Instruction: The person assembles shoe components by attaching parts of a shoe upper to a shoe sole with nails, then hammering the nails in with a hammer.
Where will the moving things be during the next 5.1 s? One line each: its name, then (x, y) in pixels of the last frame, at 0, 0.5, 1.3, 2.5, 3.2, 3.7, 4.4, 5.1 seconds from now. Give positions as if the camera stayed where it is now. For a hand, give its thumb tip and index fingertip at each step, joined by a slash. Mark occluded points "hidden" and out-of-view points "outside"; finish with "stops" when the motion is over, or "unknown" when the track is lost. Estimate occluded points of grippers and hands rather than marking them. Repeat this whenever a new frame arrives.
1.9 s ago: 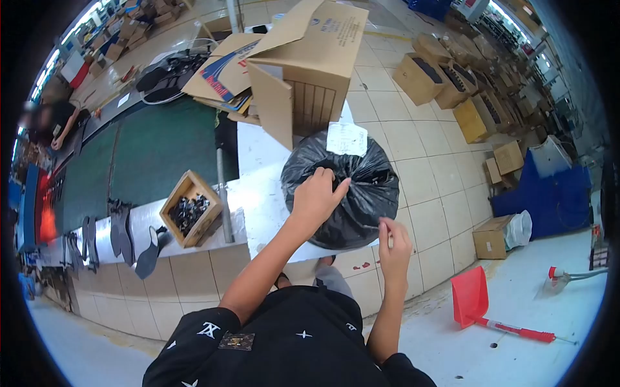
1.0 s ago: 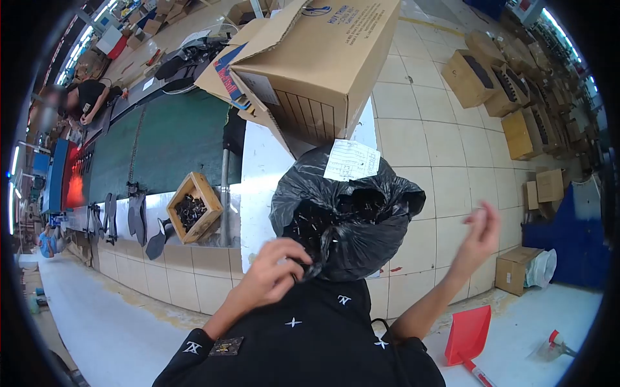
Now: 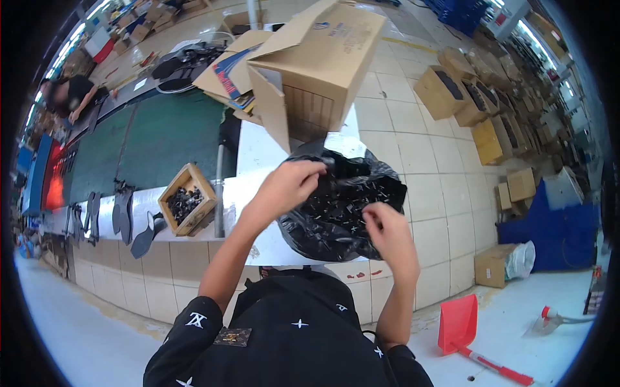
black plastic bag: (341, 205) (326, 204) (326, 207) (332, 211) stops
wooden box of heel tips: (188, 199) (187, 201) (204, 205) (297, 197) (284, 200) (256, 204) (276, 212) (269, 211)
left hand: (315, 176)/(323, 169) (177, 225)/(174, 230) (183, 235)/(188, 234) (261, 216)/(262, 209) (249, 226)/(251, 218) (229, 235)/(229, 231) (245, 243)/(245, 233) (238, 240)/(239, 236)
right hand: (365, 216)/(369, 210) (335, 210)/(342, 169) (347, 192)/(351, 185) (278, 192)/(273, 179) (342, 213)/(343, 189) (323, 231)/(334, 192) (344, 188)/(342, 182) (358, 209)/(367, 201)

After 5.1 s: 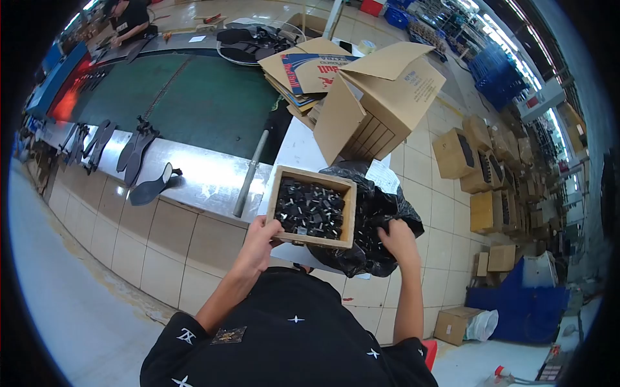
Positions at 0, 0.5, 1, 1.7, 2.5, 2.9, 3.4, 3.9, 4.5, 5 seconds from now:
wooden box of heel tips: (311, 207) (297, 194) (307, 197) (316, 199) (295, 192) (301, 193) (319, 198) (297, 192) (288, 195) (289, 201)
left hand: (277, 223)/(277, 220) (267, 216)/(264, 211) (274, 214)/(271, 207) (287, 215)/(284, 208) (264, 211)/(263, 207) (270, 212)/(268, 206) (289, 214)/(287, 206) (270, 213)/(267, 209) (262, 219)/(256, 212) (266, 219)/(259, 213)
right hand: (381, 231)/(389, 227) (343, 226)/(369, 202) (381, 209)/(381, 210) (307, 214)/(302, 192) (339, 231)/(362, 202) (357, 213)/(371, 195) (310, 195)/(317, 165) (374, 242)/(374, 237) (342, 230)/(366, 204) (360, 216)/(369, 204)

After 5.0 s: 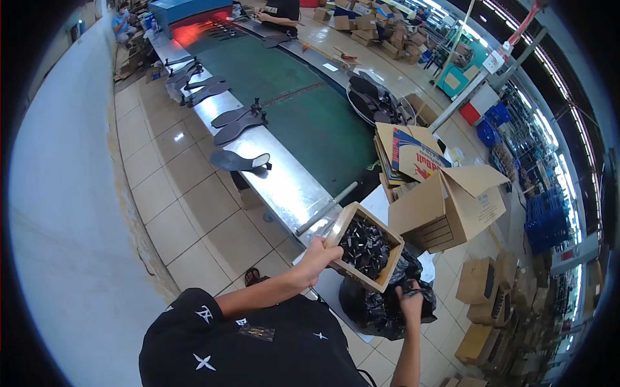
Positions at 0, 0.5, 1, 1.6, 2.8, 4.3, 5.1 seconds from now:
wooden box of heel tips: (364, 247) (380, 260) (377, 260) (374, 247) (365, 244) (382, 250) (371, 242)
left hand: (341, 250)/(332, 242) (355, 263)/(348, 255) (352, 264)/(347, 254) (343, 249)/(341, 242) (334, 247)/(332, 242) (346, 253)/(350, 251) (341, 248)/(339, 242)
right hand: (397, 288)/(407, 283) (415, 263)/(422, 258) (371, 263)/(387, 244) (399, 274)/(417, 254) (376, 292)/(394, 284) (379, 295)/(400, 287) (414, 294)/(416, 293)

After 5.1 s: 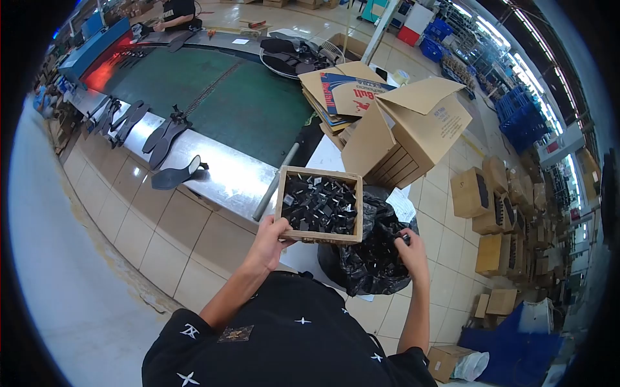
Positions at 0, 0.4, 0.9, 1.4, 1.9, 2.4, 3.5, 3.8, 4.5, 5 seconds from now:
wooden box of heel tips: (320, 204) (346, 218) (391, 228) (424, 352) (454, 335) (483, 249) (459, 88) (443, 62) (380, 18) (336, 1)
left hand: (288, 224)/(286, 218) (315, 228)/(315, 223) (347, 226)/(347, 226) (414, 336)/(416, 332) (453, 325)/(450, 321) (489, 223)/(481, 237) (453, 79)/(453, 86) (438, 56)/(440, 60) (379, 14)/(379, 21) (331, 4)/(334, 8)
right hand: (395, 241)/(397, 238) (355, 215)/(361, 199) (435, 257)/(454, 245) (418, 386)/(425, 374) (452, 357)/(454, 350) (489, 267)/(487, 265) (469, 93)/(465, 90) (451, 66)/(445, 64) (388, 19)/(381, 18) outside/(336, 0)

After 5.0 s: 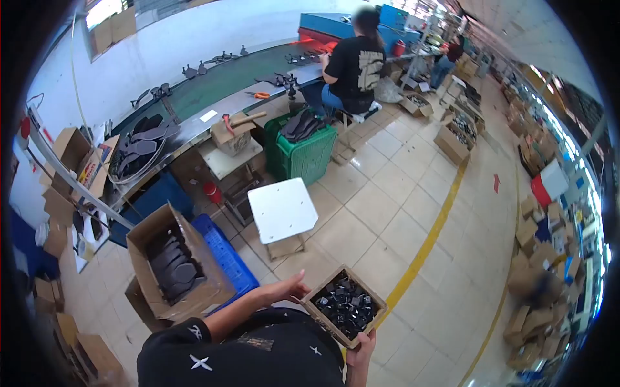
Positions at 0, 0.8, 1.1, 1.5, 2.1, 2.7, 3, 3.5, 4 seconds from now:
wooden box of heel tips: (345, 306) (297, 97) (239, 81) (216, 102) stops
white square stool: (283, 210) (280, 217) (291, 228) (287, 211) (281, 208) hidden hidden hidden hidden
left hand: (301, 275)/(310, 293) (312, 239)/(311, 240) (319, 242)/(322, 246) (313, 203)/(314, 210) (246, 209)/(241, 213) (256, 233)/(255, 236) (241, 231)/(242, 232) (202, 186)/(202, 184) (216, 107)/(215, 102)
right hand: (356, 334)/(367, 317) (324, 95)/(318, 96) (252, 76)/(250, 79) (225, 95)/(225, 98) (233, 87)/(235, 92) (315, 178)/(318, 179) (311, 184)/(317, 188) (298, 156)/(299, 160) (273, 163)/(276, 157)

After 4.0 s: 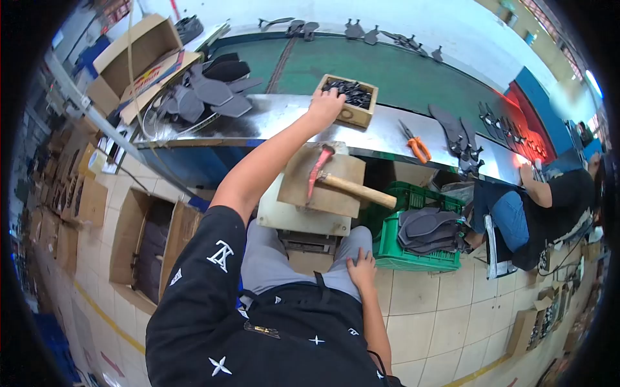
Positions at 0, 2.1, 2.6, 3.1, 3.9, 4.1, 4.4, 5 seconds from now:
red-headed hammer with wooden handle: (345, 185) hidden hidden hidden (391, 216) (362, 191) (354, 169) (359, 178)
dark gray heeled shoe sole: hidden hidden hidden hidden (317, 197) (315, 200) (308, 186) (312, 196)

